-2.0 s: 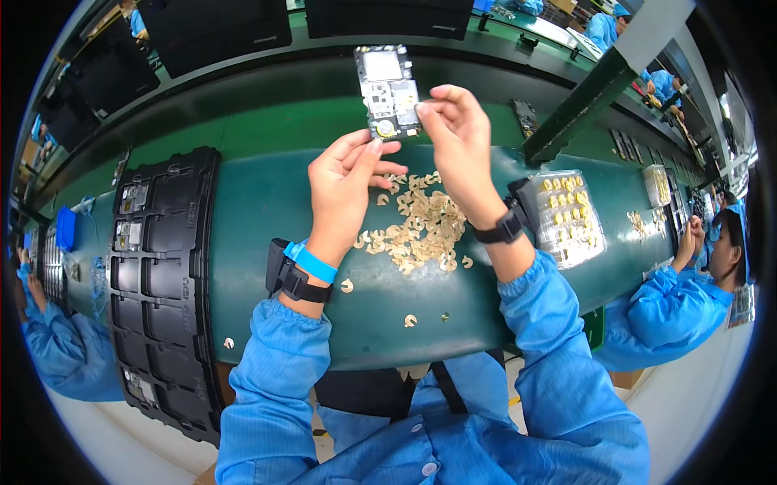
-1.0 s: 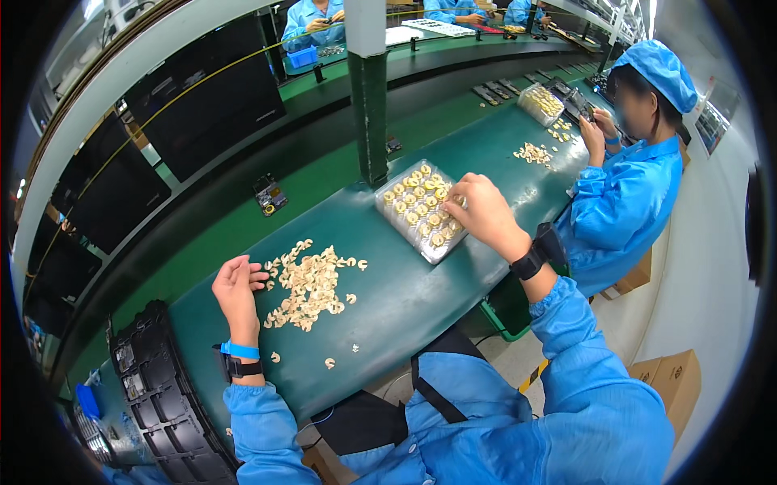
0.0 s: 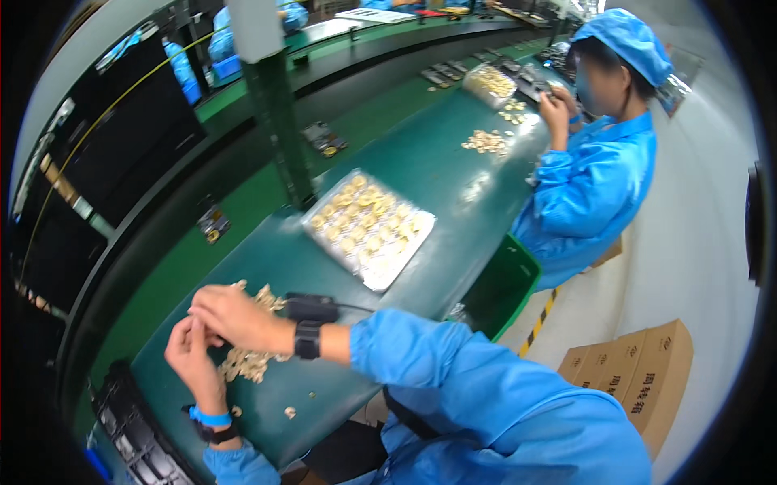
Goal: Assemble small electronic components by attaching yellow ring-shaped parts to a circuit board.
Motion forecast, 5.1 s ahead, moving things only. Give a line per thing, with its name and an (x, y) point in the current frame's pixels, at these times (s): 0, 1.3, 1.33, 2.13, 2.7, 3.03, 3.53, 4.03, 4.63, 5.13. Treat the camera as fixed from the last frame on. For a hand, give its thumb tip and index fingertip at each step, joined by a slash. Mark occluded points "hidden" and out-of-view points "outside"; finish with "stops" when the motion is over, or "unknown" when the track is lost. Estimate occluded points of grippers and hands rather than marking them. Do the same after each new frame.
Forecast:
yellow ring part: hidden hidden hidden (200, 321) (220, 326) (219, 327) (218, 325) (251, 295) (256, 297) (256, 301)
left hand: (195, 322)/(202, 319) (196, 322)/(205, 311) (197, 321)/(206, 311) (199, 328)/(205, 319) (213, 334)/(227, 336) (209, 333)/(225, 336) (218, 333)/(228, 329) (201, 404)/(197, 392) outside outside
right hand: (197, 314)/(205, 311) (204, 323)/(215, 319) (205, 323)/(215, 318) (247, 329)/(250, 320) (232, 330)/(230, 323) (237, 329)/(229, 325) (230, 329)/(228, 322) (258, 295)/(259, 294) (263, 298)/(265, 297) (265, 302)/(268, 300)

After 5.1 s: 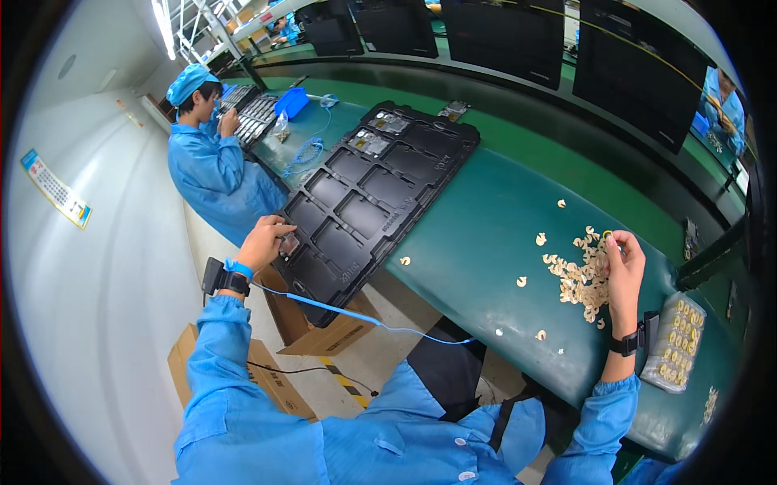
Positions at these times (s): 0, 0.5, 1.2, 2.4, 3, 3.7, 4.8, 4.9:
black circuit board: (288, 244) (256, 216) (624, 194) stops
yellow ring part: (607, 235) (567, 203) (631, 179) (630, 206) (596, 213) stops
left hand: (275, 246)/(294, 232) (250, 229)/(250, 214) (588, 170)/(587, 163) (589, 205)/(599, 197) (598, 204)/(603, 202) stops
right hand: (611, 244)/(610, 245) (574, 209)/(573, 209) (626, 189)/(629, 187) (639, 214)/(637, 213) (606, 216)/(607, 219) (606, 219)/(608, 218) stops

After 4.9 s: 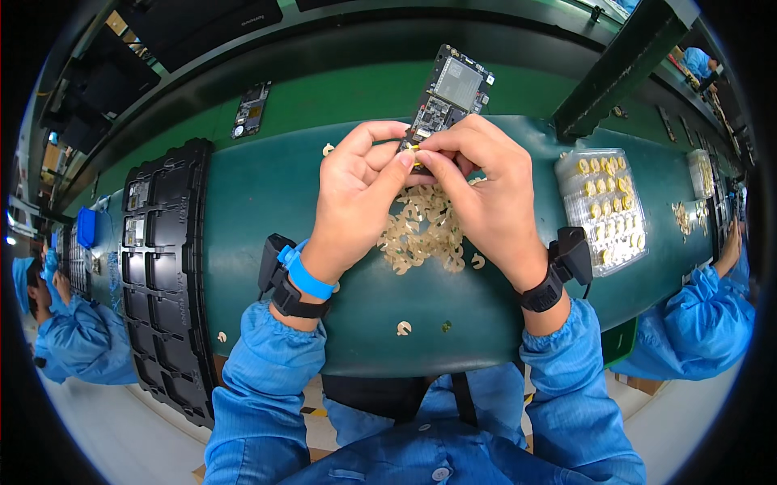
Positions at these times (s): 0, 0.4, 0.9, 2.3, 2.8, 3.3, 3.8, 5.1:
black circuit board: (447, 105) (438, 108) (433, 104) (434, 93) (448, 91) stops
black circuit board: (134, 229) (134, 229) (134, 229) (134, 229) (134, 229) (134, 229) (152, 247) (426, 112)
yellow ring part: (414, 150) (410, 156) (406, 153) (426, 116) (444, 107) stops
left hand: (410, 155)/(414, 133) (403, 153)/(408, 133) (399, 154)/(400, 128) (397, 170)/(386, 149) (398, 161)/(392, 146) (214, 240)/(215, 221) (165, 247)/(163, 231) (396, 168)/(394, 139)
right hand: (432, 161)/(433, 152) (434, 165)/(430, 151) (434, 176)/(423, 155) (441, 108)/(448, 126) (460, 171)/(486, 185) (523, 260)/(538, 286) (495, 268)/(514, 291) (419, 154)/(417, 148)

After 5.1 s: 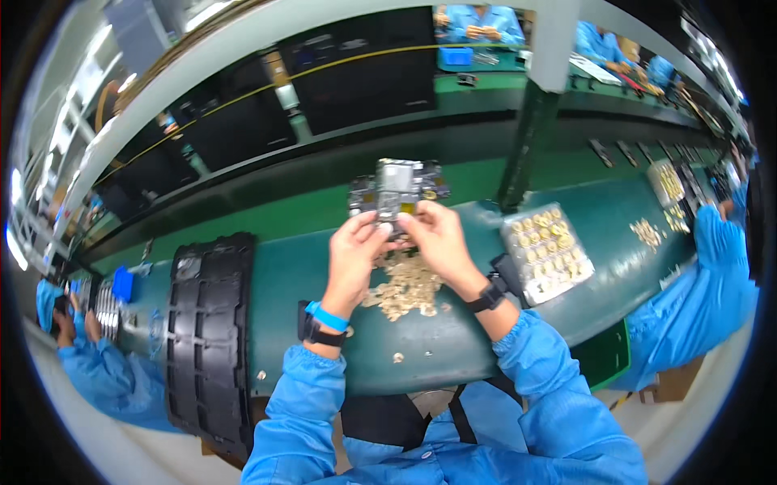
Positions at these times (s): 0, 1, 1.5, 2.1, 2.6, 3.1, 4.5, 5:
black circuit board: (397, 198) (375, 195) (392, 202) (385, 206) (387, 205) (377, 206) (393, 209) (388, 203)
yellow ring part: hidden hidden (425, 221) (384, 225) (385, 228) (384, 228) (377, 232) (384, 230)
left hand: (387, 234)/(385, 217) (350, 228)/(354, 222) (366, 234)/(372, 229) (377, 229)/(381, 229) (378, 229)/(381, 229) (381, 233)/(383, 228) (371, 226)/(386, 231) (379, 231)/(386, 229)
right hand: (399, 224)/(399, 220) (544, 244)/(543, 240) (434, 225)/(433, 220) (396, 229)/(396, 227) (395, 234)/(396, 231) (394, 239)/(396, 234) (393, 241)/(391, 234) (391, 228)/(395, 225)

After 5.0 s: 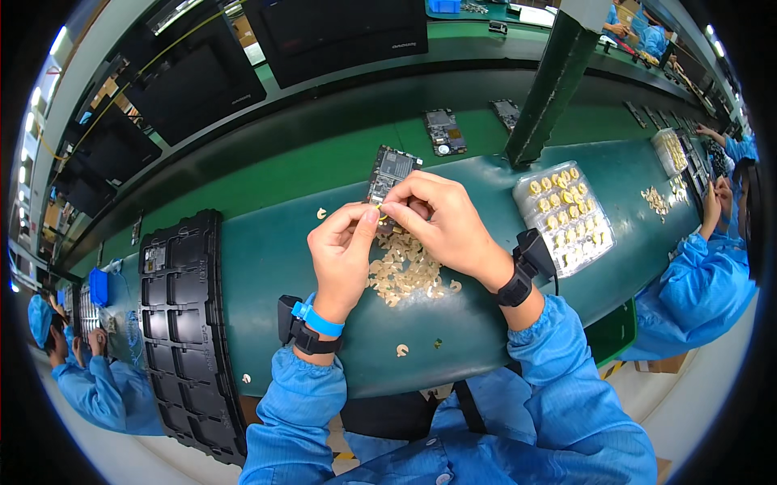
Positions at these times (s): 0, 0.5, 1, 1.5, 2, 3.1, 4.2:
black circuit board: (390, 184) (410, 191) (406, 179) (407, 178) (409, 175) (401, 176) (420, 142)
yellow ring part: (381, 215) (387, 210) (383, 211) (381, 214) (380, 210) (373, 209) (417, 158)
left hand: (375, 216)/(384, 212) (375, 215)/(378, 192) (372, 210)/(381, 187) (372, 210)/(378, 187) (378, 213)/(378, 186) (372, 210)/(371, 186) (360, 217)/(360, 204)
right hand: (391, 212)/(395, 208) (397, 211)/(403, 211) (395, 211)/(402, 211) (390, 213)/(399, 211) (392, 213)/(399, 210) (405, 200)/(417, 197) (454, 190)/(470, 195)

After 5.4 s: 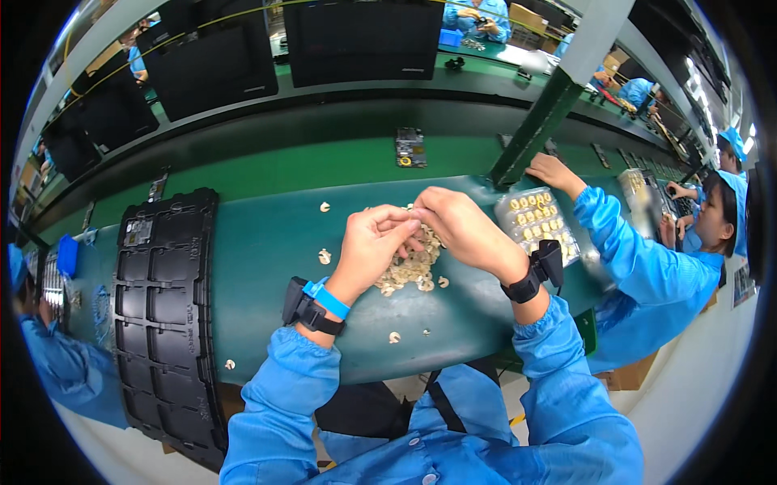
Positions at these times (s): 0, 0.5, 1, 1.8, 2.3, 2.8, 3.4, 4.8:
black circuit board: (158, 186) (158, 186) (158, 186) (158, 186) (158, 186) (158, 186) (220, 161) (429, 168)
yellow ring part: hidden (380, 201) (386, 201) (389, 191) (402, 202) (441, 188) (436, 209) (461, 140)
left hand: (411, 223)/(418, 222) (376, 198)/(386, 206) (382, 200)/(389, 200) (373, 199)/(379, 205) (396, 207)/(399, 209) (335, 164)/(334, 152) (224, 178)/(216, 176) (378, 200)/(393, 193)
right hand: (421, 216)/(425, 216) (394, 209)/(390, 210) (396, 211)/(397, 210) (399, 203)/(400, 194) (411, 208)/(410, 207) (442, 197)/(441, 200) (441, 218)/(446, 219) (450, 168)/(467, 151)

